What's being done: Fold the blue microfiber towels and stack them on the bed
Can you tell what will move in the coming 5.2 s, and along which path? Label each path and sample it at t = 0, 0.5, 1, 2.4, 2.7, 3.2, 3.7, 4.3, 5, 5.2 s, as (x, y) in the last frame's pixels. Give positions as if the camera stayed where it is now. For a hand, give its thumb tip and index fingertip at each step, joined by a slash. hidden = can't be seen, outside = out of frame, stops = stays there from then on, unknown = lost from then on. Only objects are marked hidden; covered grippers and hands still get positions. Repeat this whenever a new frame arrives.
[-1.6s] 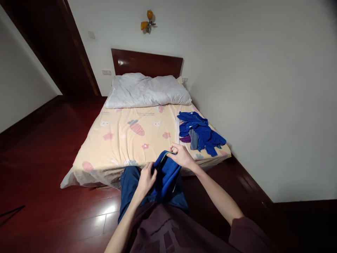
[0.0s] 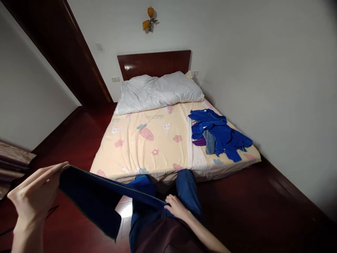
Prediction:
blue microfiber towel with green trim: (103, 197) (134, 166) (145, 142) (141, 128) (148, 146) (149, 150) stops
left hand: (61, 170)/(66, 166) (76, 151)/(75, 150) (88, 139)/(87, 138) (101, 139)/(104, 139) (115, 165)/(118, 165) (115, 176)/(120, 174) (136, 156)/(137, 150) (146, 157)/(145, 151) (142, 152)/(140, 147) (148, 145)/(148, 141)
right hand: (165, 208)/(166, 210) (184, 147)/(187, 147) (196, 128)/(197, 126) (186, 127)/(188, 126) (183, 152)/(184, 153) (189, 162)/(187, 163) (161, 152)/(158, 148) (151, 155)/(151, 149) (159, 147)/(159, 142) (148, 145)/(148, 141)

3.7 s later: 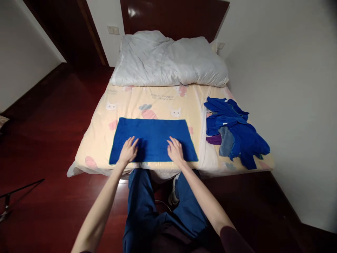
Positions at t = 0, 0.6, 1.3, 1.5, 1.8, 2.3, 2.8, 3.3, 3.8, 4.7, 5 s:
left hand: (136, 147)/(138, 139) (148, 148)/(147, 140) (143, 142)/(141, 134) (151, 133)/(151, 127) (140, 126)/(137, 120) (132, 122)/(127, 117) (128, 135)/(125, 129) (118, 154)/(115, 148) (114, 162)/(112, 166) (155, 168)/(154, 165) (154, 163)/(155, 163)
right hand: (169, 146)/(165, 141) (154, 147)/(155, 139) (165, 138)/(166, 132) (152, 133)/(151, 127) (154, 129)/(156, 123) (180, 123)/(183, 119) (181, 132)/(184, 127) (187, 158)/(191, 151) stops

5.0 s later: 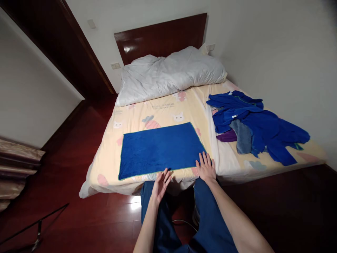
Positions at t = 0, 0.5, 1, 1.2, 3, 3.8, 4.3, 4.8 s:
left hand: (162, 173)/(162, 173) (163, 170)/(166, 170) (165, 166)/(168, 175) (164, 166)/(169, 176) (51, 152)/(62, 149) (121, 130)/(120, 133) (134, 166)/(134, 167) (137, 177)/(138, 179)

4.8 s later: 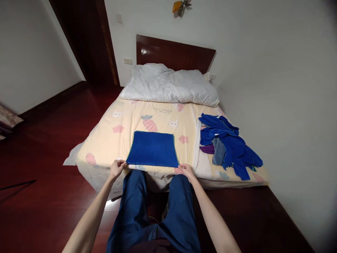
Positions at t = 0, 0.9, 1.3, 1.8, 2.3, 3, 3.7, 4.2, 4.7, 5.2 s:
blue microfiber towel with green trim: (153, 149) (155, 149) (156, 150) (156, 150) (156, 149) (156, 149) (158, 143) stops
left hand: (128, 162)/(127, 164) (129, 159)/(127, 161) (130, 157)/(125, 163) (137, 135)/(135, 137) (139, 133)/(138, 132) (139, 132)/(139, 131) (140, 127)/(138, 126) (152, 135)/(150, 130) (152, 146)/(150, 139) (137, 155)/(134, 149)

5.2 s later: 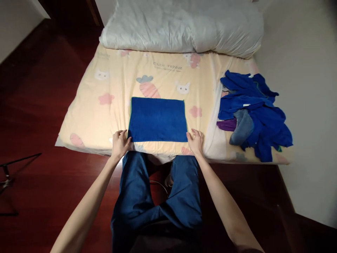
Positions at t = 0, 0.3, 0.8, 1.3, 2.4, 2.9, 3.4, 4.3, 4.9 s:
blue microfiber towel with green trim: (158, 120) (158, 121) (156, 123) (158, 124) (159, 122) (159, 125) stops
left hand: (131, 136)/(128, 129) (132, 139)/(130, 134) (124, 142)/(125, 138) (125, 146)/(127, 140) (127, 134)/(128, 136) (128, 134)/(128, 137) (129, 134)/(128, 136) (128, 135)/(124, 132) (135, 145)/(138, 133)
right hand: (188, 132)/(190, 129) (187, 139)/(187, 139) (189, 143)/(189, 143) (191, 147)/(189, 140) (189, 139)/(189, 138) (190, 136)/(190, 139) (189, 135)/(187, 137) (193, 133)/(194, 131) (182, 145)/(180, 136)

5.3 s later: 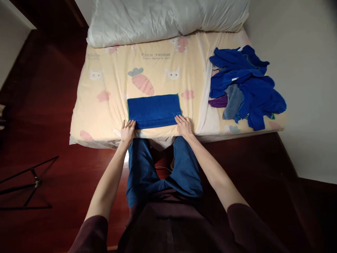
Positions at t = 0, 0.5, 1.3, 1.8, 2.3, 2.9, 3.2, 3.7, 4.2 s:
left hand: (133, 129)/(137, 120) (129, 130)/(132, 126) (128, 126)/(128, 130) (130, 127)/(127, 129) (129, 127)/(127, 128) (130, 127)/(127, 127) (130, 127)/(124, 124) (136, 133)/(133, 127) (133, 130)/(135, 124)
right hand: (178, 124)/(173, 117) (185, 128)/(178, 123) (185, 121)/(185, 122) (183, 120)/(184, 121) (183, 120)/(184, 120) (183, 120)/(184, 120) (185, 120)/(185, 116) (176, 129)/(173, 122) (179, 126)/(174, 119)

